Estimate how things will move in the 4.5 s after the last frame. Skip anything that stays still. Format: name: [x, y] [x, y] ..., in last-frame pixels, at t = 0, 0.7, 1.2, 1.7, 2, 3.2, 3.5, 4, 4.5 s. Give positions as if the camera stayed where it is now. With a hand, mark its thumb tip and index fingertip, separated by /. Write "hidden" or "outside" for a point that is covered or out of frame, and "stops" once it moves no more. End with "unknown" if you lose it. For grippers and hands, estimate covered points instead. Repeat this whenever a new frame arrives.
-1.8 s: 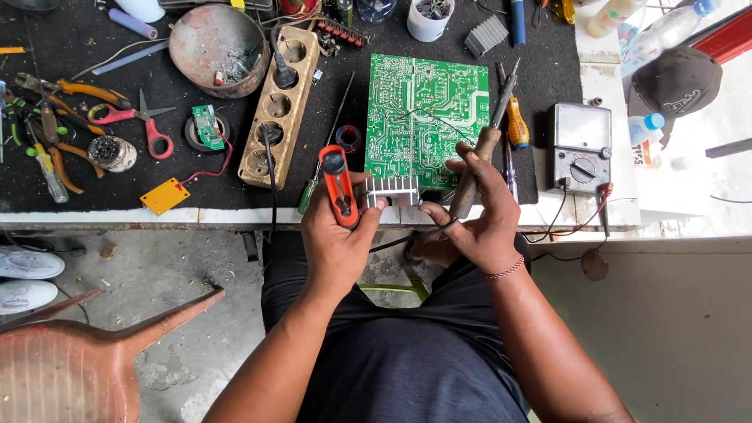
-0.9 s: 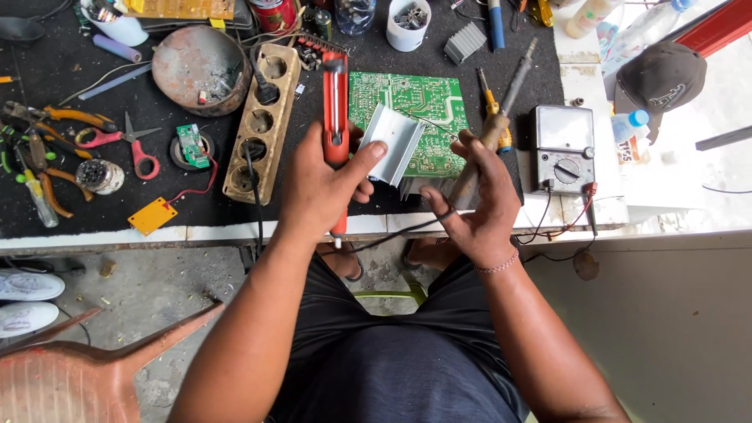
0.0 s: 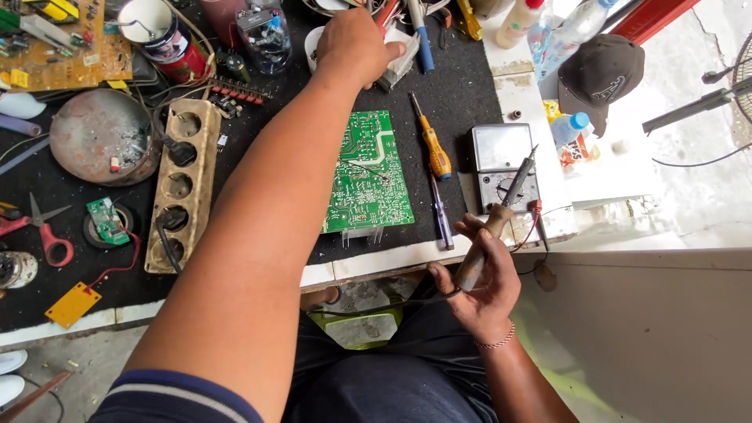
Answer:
silver aluminium heatsink: [399, 59] [365, 66] [365, 66] hidden hidden hidden hidden hidden hidden
red desoldering pump: [387, 14] [242, 240] [264, 260] [271, 266] [272, 268] [261, 276] [257, 281] [183, 263] [224, 241]
wooden-handled soldering iron: [498, 217] [453, 168] [441, 185] [443, 195] [443, 193] [447, 214] [428, 221] stops
large green circuit board: [358, 172] [337, 172] [338, 177] [337, 181] [338, 181] [329, 199] [329, 202] [324, 208] [322, 214]
left hand: [403, 44]/[379, 48] [279, 226]/[264, 230] [292, 243]/[277, 229] [290, 253]/[285, 232] [290, 258]/[289, 234] [286, 266]/[279, 242] [285, 270]/[273, 247] [219, 264]/[185, 234] [264, 240]/[228, 215]
right hand: [438, 271]/[482, 235] [396, 218]/[442, 176] [398, 231]/[436, 190] [399, 239]/[439, 202] [401, 238]/[440, 200] [390, 260]/[434, 229] [373, 269]/[408, 240] [375, 269]/[405, 241] [375, 281]/[405, 244]

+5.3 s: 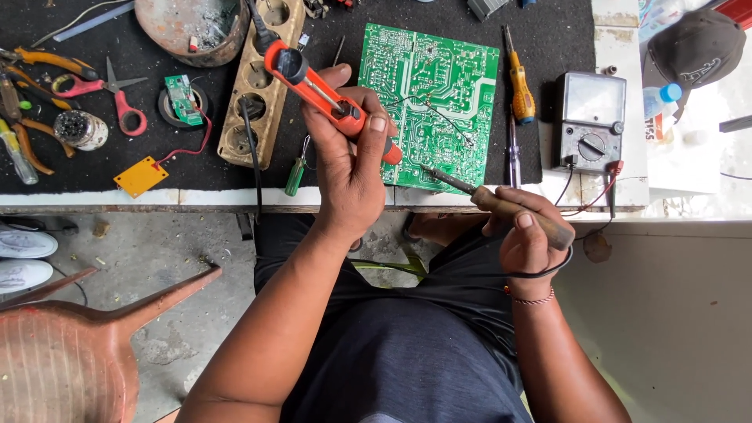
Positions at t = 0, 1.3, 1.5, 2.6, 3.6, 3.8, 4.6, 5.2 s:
wooden-handled soldering iron: [491, 201] [460, 229] [458, 228] [445, 237] [448, 237] [455, 235] [449, 236] [443, 237]
right hand: [522, 216]/[501, 192] [465, 259]/[466, 229] [463, 262]/[466, 229] [437, 269]/[456, 239] [441, 270]/[459, 238] [451, 267]/[466, 234] [442, 272]/[464, 243] [429, 272]/[456, 245]

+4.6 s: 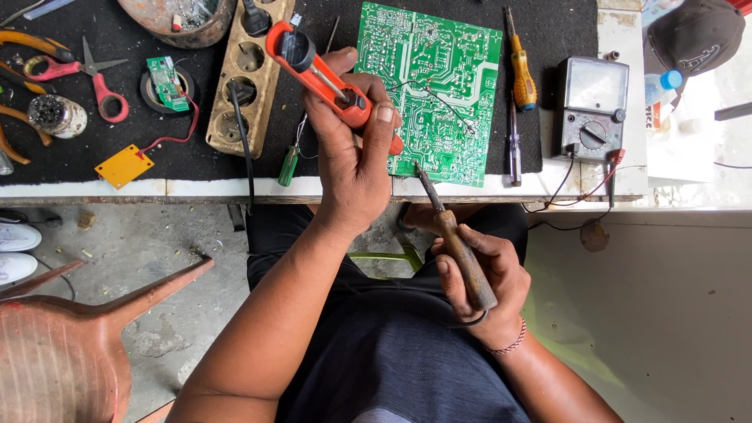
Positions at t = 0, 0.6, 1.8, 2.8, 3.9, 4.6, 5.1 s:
wooden-handled soldering iron: [450, 228] [444, 229] [440, 230] [471, 217] [463, 222] [452, 227] [455, 227]
right hand: [443, 265]/[465, 235] [429, 265]/[457, 237] [423, 269]/[453, 240] [475, 251]/[485, 212] [463, 258]/[476, 221] [442, 267]/[466, 233] [452, 263]/[462, 227]

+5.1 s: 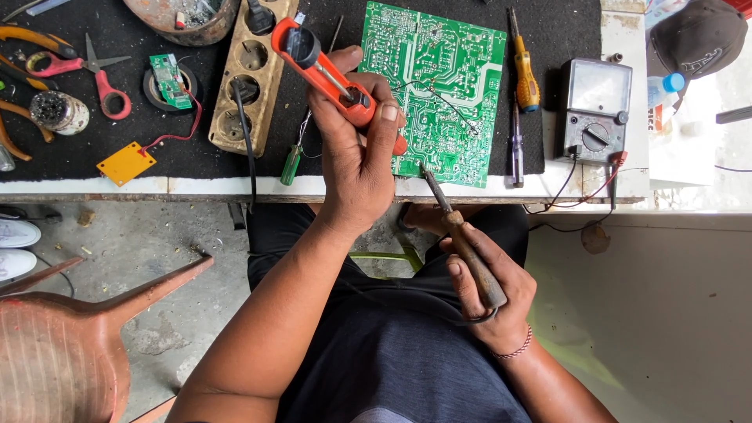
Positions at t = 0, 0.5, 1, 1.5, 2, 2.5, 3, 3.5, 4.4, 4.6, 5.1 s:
red desoldering pump: [344, 93] [344, 93] [339, 95] [289, 122] [320, 136] [346, 148] [387, 158] [388, 158] [387, 154] stops
small red spool of solder wire: hidden hidden hidden [335, 97] [335, 102] [335, 108] [338, 116] stops
left hand: [386, 108]/[360, 62] [386, 109]/[360, 64] [381, 108]/[349, 59] [316, 134]/[313, 132] [328, 151]/[325, 154] [373, 144]/[359, 158] [400, 159]/[391, 153] [403, 159]/[391, 158] [404, 153]/[390, 154] [402, 153]/[384, 160] [402, 154]/[392, 150]
right hand: [454, 263]/[465, 228] [448, 263]/[462, 226] [437, 268]/[456, 228] [439, 268]/[457, 227] [441, 270]/[459, 228] [438, 269]/[458, 228] [436, 269]/[459, 227] [436, 270]/[458, 228] [440, 269]/[460, 226] [446, 268]/[463, 223] [456, 265]/[475, 225]

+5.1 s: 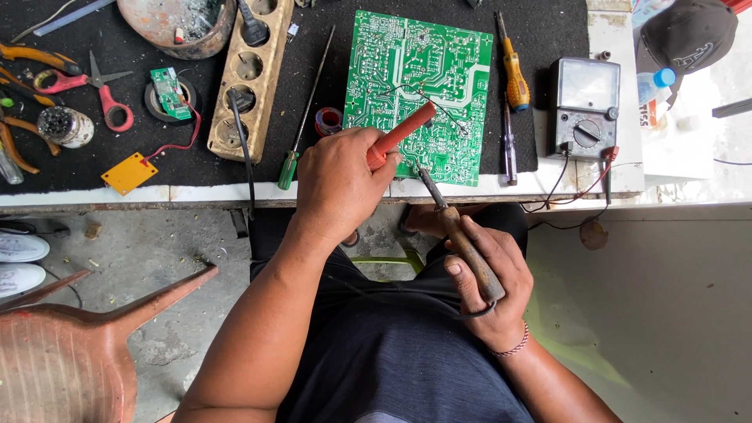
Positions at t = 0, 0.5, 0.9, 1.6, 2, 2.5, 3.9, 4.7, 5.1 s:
red desoldering pump: [376, 154] [377, 153] [379, 155] [367, 148] [362, 147] [363, 146] [218, 93] [267, 84] [313, 96]
left hand: [393, 155]/[384, 151] [393, 153]/[385, 150] [395, 154]/[388, 151] [386, 151]/[382, 145] [383, 150]/[377, 145] [383, 145]/[378, 142] [221, 90]/[240, 79] [291, 88]/[269, 50] [344, 106]/[322, 71]
right hand: [449, 261]/[466, 221] [447, 259]/[462, 219] [445, 259]/[459, 221] [444, 258]/[458, 222] [441, 261]/[456, 223] [428, 268]/[448, 227] [433, 265]/[452, 224] [434, 265]/[453, 222] [443, 259]/[460, 218]

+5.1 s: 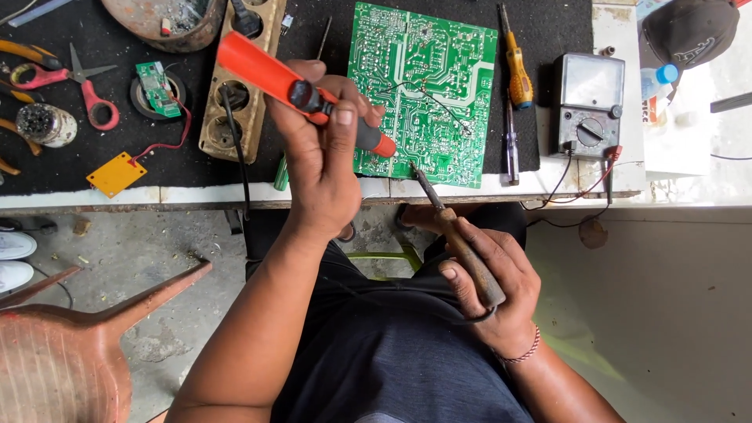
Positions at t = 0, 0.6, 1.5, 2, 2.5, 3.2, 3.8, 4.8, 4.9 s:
wooden-handled soldering iron: [451, 226] [456, 226] [446, 232] [444, 231] [456, 229] [470, 220] stops
left hand: [346, 112]/[323, 75] [360, 118]/[340, 83] stops
right hand: [447, 266]/[464, 224] [458, 261]/[474, 231] [444, 280]/[459, 240] [443, 279]/[457, 240] [459, 275]/[491, 236] [486, 267]/[493, 231] stops

